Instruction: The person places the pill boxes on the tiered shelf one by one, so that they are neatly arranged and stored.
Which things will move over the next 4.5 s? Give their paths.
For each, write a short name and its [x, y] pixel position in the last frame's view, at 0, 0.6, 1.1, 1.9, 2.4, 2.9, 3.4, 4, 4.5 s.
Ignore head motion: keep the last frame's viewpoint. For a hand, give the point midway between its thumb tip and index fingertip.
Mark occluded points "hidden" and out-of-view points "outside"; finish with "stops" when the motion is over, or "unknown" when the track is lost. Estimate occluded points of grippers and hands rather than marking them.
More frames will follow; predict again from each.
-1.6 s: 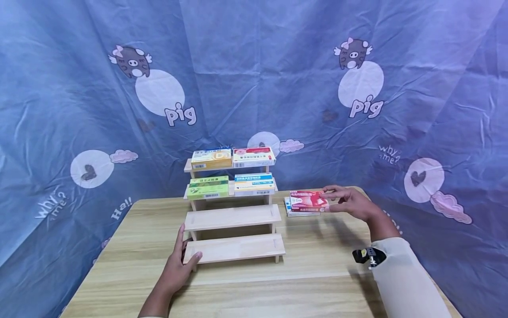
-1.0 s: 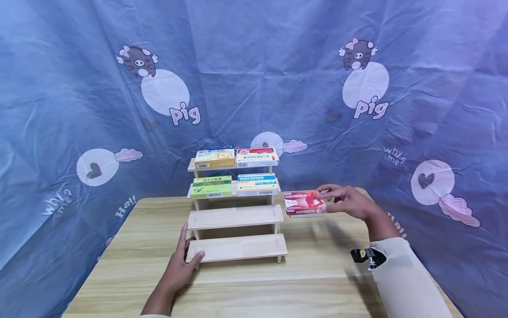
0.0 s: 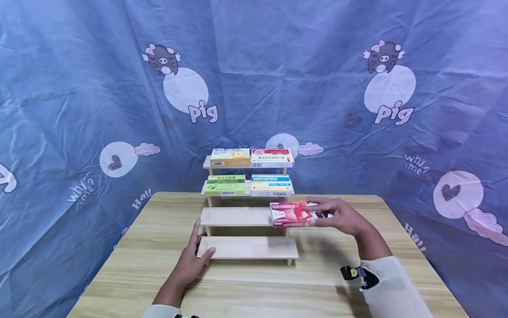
red pill box: [293, 214] [272, 217] [257, 216] [237, 215] [228, 213] [223, 213] stops
right hand: [314, 218] [293, 221] [277, 221] [254, 219] [246, 216] [240, 215] stops

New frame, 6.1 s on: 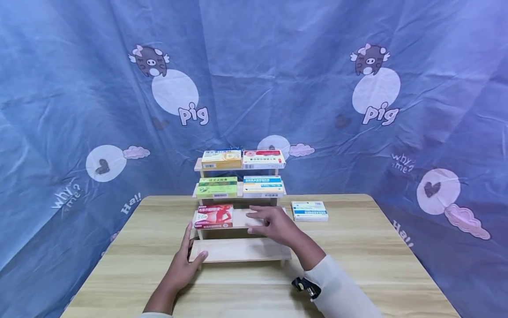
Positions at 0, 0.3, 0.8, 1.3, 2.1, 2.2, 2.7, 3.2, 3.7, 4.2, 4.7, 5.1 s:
right hand: [250, 224] [258, 227] [270, 228] [285, 229] [306, 217] [307, 217] [311, 213] [311, 210] [315, 209] [320, 210] [322, 213] [324, 215]

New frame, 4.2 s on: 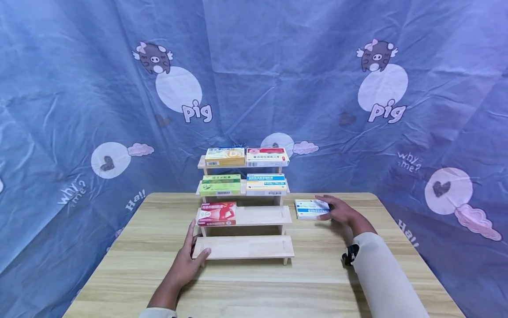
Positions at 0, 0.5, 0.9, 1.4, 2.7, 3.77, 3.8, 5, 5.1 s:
white and blue pill box: [313, 208] [313, 209] [313, 209] [313, 209] [316, 203] [322, 204] [321, 204] [305, 213] [301, 213]
right hand: [323, 209] [325, 211] [328, 214] [328, 213] [331, 207] [338, 208] [338, 209] [323, 219] [319, 219]

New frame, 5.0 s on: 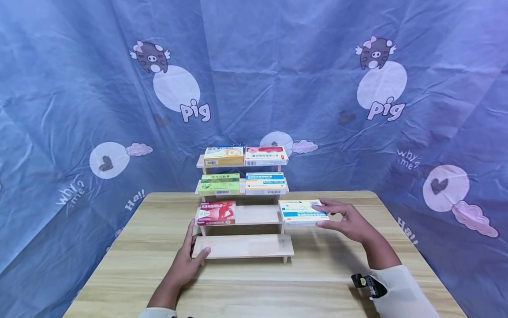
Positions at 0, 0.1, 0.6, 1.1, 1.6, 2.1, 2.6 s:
white and blue pill box: [304, 212] [300, 212] [283, 213] [273, 213] [268, 213] stops
right hand: [322, 217] [318, 218] [301, 217] [289, 216] [284, 217] stops

